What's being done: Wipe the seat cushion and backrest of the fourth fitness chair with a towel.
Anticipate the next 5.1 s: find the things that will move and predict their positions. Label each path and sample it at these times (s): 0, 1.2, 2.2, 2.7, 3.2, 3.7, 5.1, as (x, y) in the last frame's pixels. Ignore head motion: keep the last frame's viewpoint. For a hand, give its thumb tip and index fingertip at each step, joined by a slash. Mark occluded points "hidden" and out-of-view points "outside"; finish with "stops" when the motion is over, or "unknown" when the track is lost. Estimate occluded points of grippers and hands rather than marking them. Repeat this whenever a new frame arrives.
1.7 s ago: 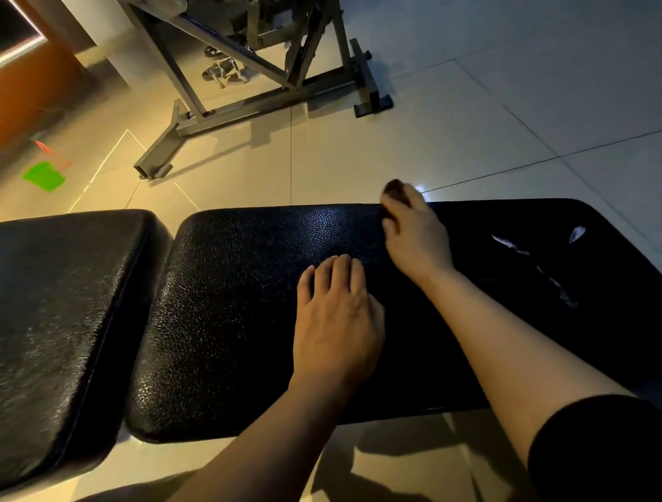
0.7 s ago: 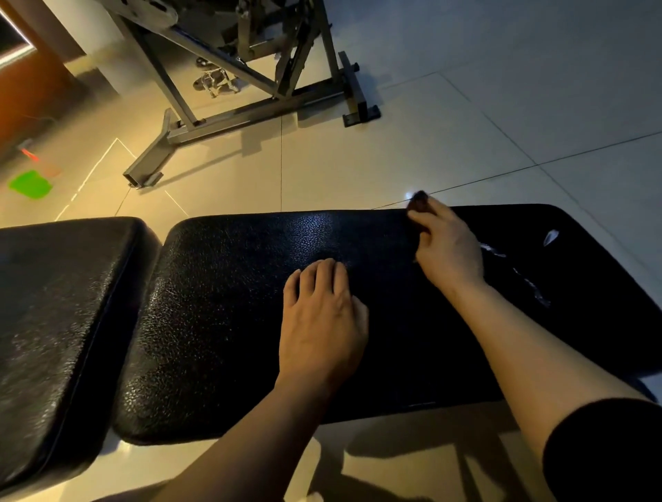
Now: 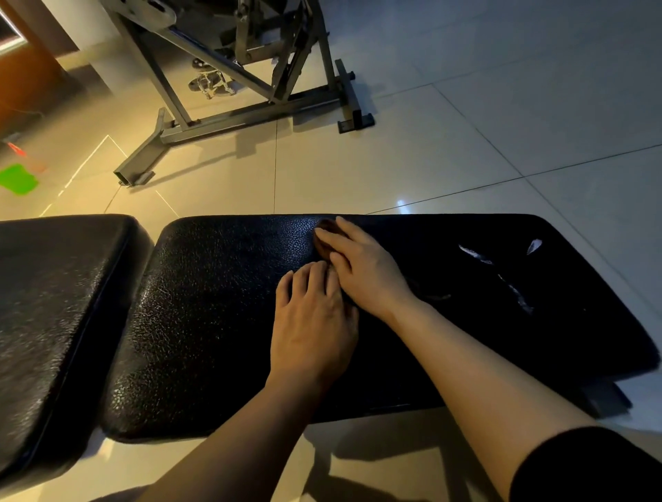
dark red towel: (325, 234) (358, 298) (518, 306) (461, 220) (408, 217) (444, 212) (483, 228)
left hand: (349, 298)/(332, 267) (337, 379)/(323, 332) (507, 330)/(495, 294) (449, 268)/(422, 238) (452, 273)/(416, 247) (448, 269)/(416, 244) (448, 266)/(418, 241)
right hand: (330, 252)/(317, 227) (382, 340)/(348, 289) (526, 349)/(509, 305) (465, 240)/(455, 215) (416, 245)/(397, 220) (445, 248)/(431, 219) (501, 257)/(475, 236)

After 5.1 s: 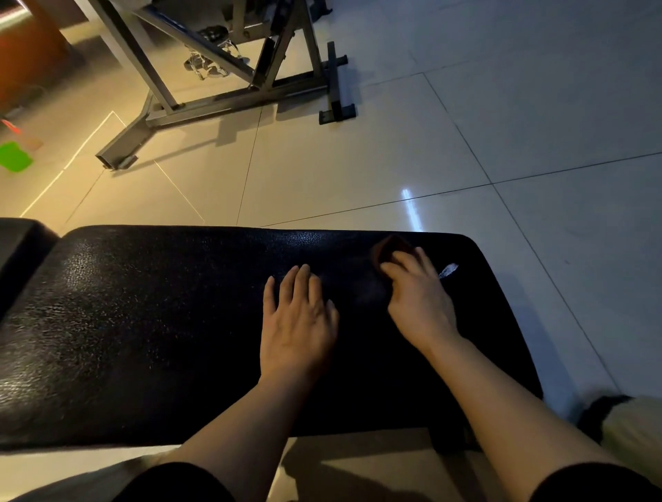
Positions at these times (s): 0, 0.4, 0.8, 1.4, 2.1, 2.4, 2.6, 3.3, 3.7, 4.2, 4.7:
dark red towel: (389, 252) (356, 260) (369, 258) (394, 259) (411, 240) (354, 252) (411, 247) (446, 229) (412, 233) (401, 241) (416, 254)
left hand: (331, 294)/(313, 263) (332, 294)/(312, 261) (331, 294)/(311, 261) (330, 293)/(312, 263) (329, 296)/(313, 268) (334, 307)/(328, 273) (379, 298)/(374, 265) (400, 299)/(385, 273) stops
right hand: (400, 284)/(382, 259) (364, 303)/(345, 269) (364, 294)/(355, 267) (385, 273)/(396, 234) (410, 259)/(398, 233) (349, 278)/(344, 245) (414, 271)/(401, 242) (444, 248)/(437, 223) (414, 253)/(405, 227) (400, 264)/(392, 237) (410, 282)/(408, 252)

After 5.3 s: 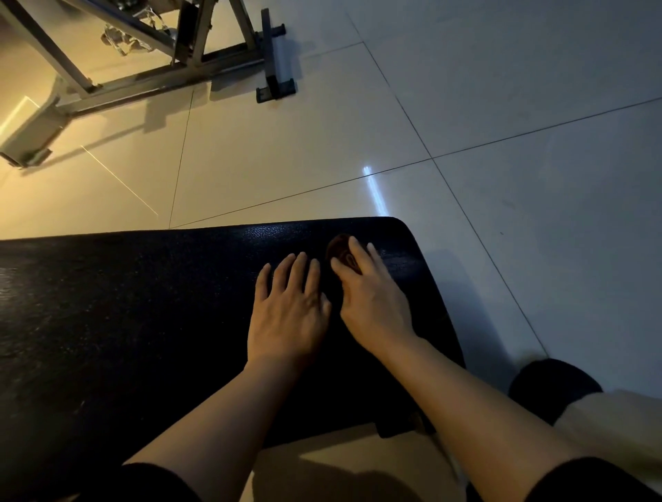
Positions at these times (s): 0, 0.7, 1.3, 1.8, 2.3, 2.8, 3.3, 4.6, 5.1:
dark red towel: (342, 250) (394, 238) (388, 227) (399, 230) (399, 234) (388, 229) (368, 214) (349, 249) (396, 304)
left hand: (324, 292)/(312, 257) (323, 293)/(310, 262) (322, 293)/(309, 264) (324, 291)/(312, 260) (324, 290)/(312, 259) (323, 290)/(312, 259) (276, 289)/(268, 254) (311, 352)/(291, 302) (312, 421)/(292, 358)
right hand: (339, 283)/(330, 250) (395, 269)/(384, 238) (387, 256)/(377, 232) (392, 261)/(383, 237) (390, 265)/(380, 239) (374, 255)/(371, 228) (357, 241)/(357, 213) (341, 280)/(334, 246) (383, 338)/(378, 297)

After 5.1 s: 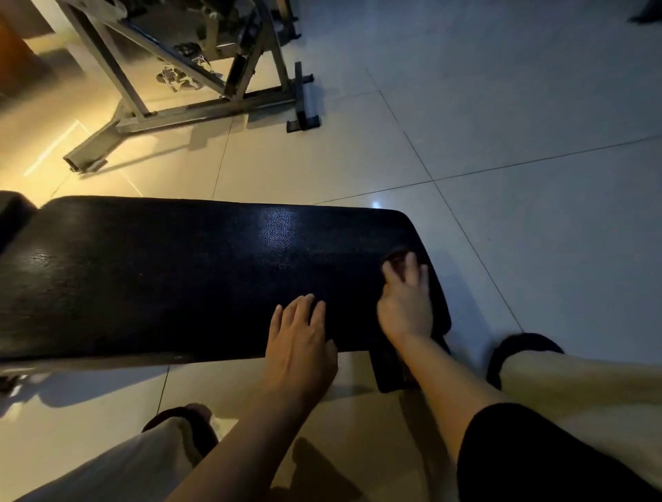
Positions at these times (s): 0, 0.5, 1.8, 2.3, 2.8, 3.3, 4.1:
dark red towel: (397, 262) (368, 280) (283, 248) (286, 286) (279, 269) (280, 260) (334, 243)
left hand: (333, 326)/(320, 282) (333, 330)/(325, 297) (240, 223)/(255, 211) (250, 289)/(257, 287) (244, 289)/(238, 267) (257, 290)/(256, 263) (293, 260)/(289, 235)
right hand: (386, 286)/(383, 258) (368, 308)/(363, 273) (295, 206)/(281, 209) (321, 281)/(306, 276) (271, 260)/(319, 254) (261, 263)/(270, 240) (327, 226)/(327, 209)

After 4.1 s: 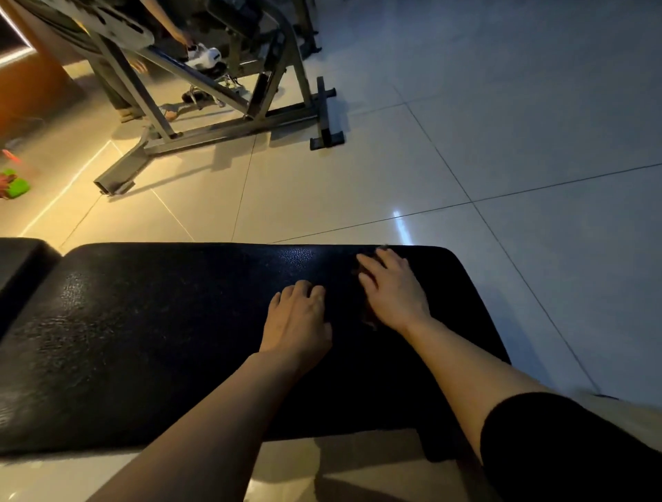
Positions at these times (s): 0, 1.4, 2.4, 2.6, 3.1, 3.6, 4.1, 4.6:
dark red towel: (374, 290) (281, 362) outside outside outside outside outside outside
left hand: (331, 317)/(325, 284) (109, 455)/(82, 406) outside outside outside outside outside outside
right hand: (366, 271)/(364, 250) (258, 348)/(269, 312) outside outside outside outside (31, 441)/outside (40, 436)/outside

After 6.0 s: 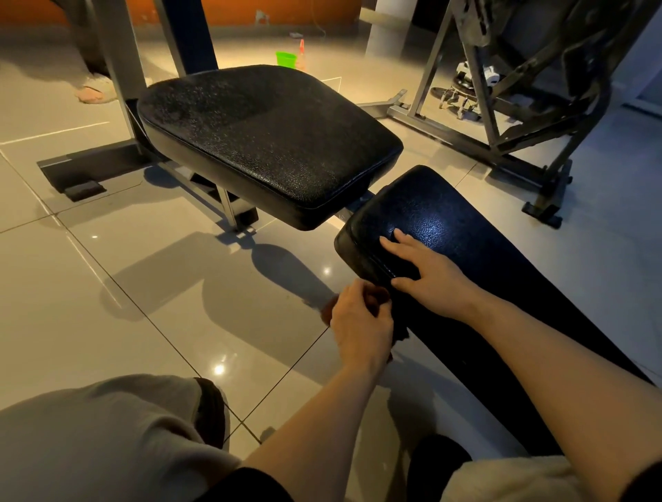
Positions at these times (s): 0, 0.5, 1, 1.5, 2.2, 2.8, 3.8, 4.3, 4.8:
dark red towel: (372, 303) (367, 295) (355, 274) (372, 303) (339, 265) (317, 245) (350, 275) (359, 275) (387, 302)
left hand: (385, 298)/(380, 291) (358, 278)/(355, 271) (354, 271)/(351, 262) (377, 301)/(377, 287) (342, 267)/(340, 256) (344, 246)/(337, 234) (347, 265)/(342, 258) (361, 273)/(354, 263) (389, 298)/(375, 288)
right hand: (392, 280)/(379, 232) (390, 280)/(379, 231) (388, 281)/(378, 231) (387, 281)/(377, 232) (387, 279)/(378, 230) (386, 281)/(377, 230) (386, 279)/(378, 229) (437, 285)/(416, 256) (463, 338)/(447, 294)

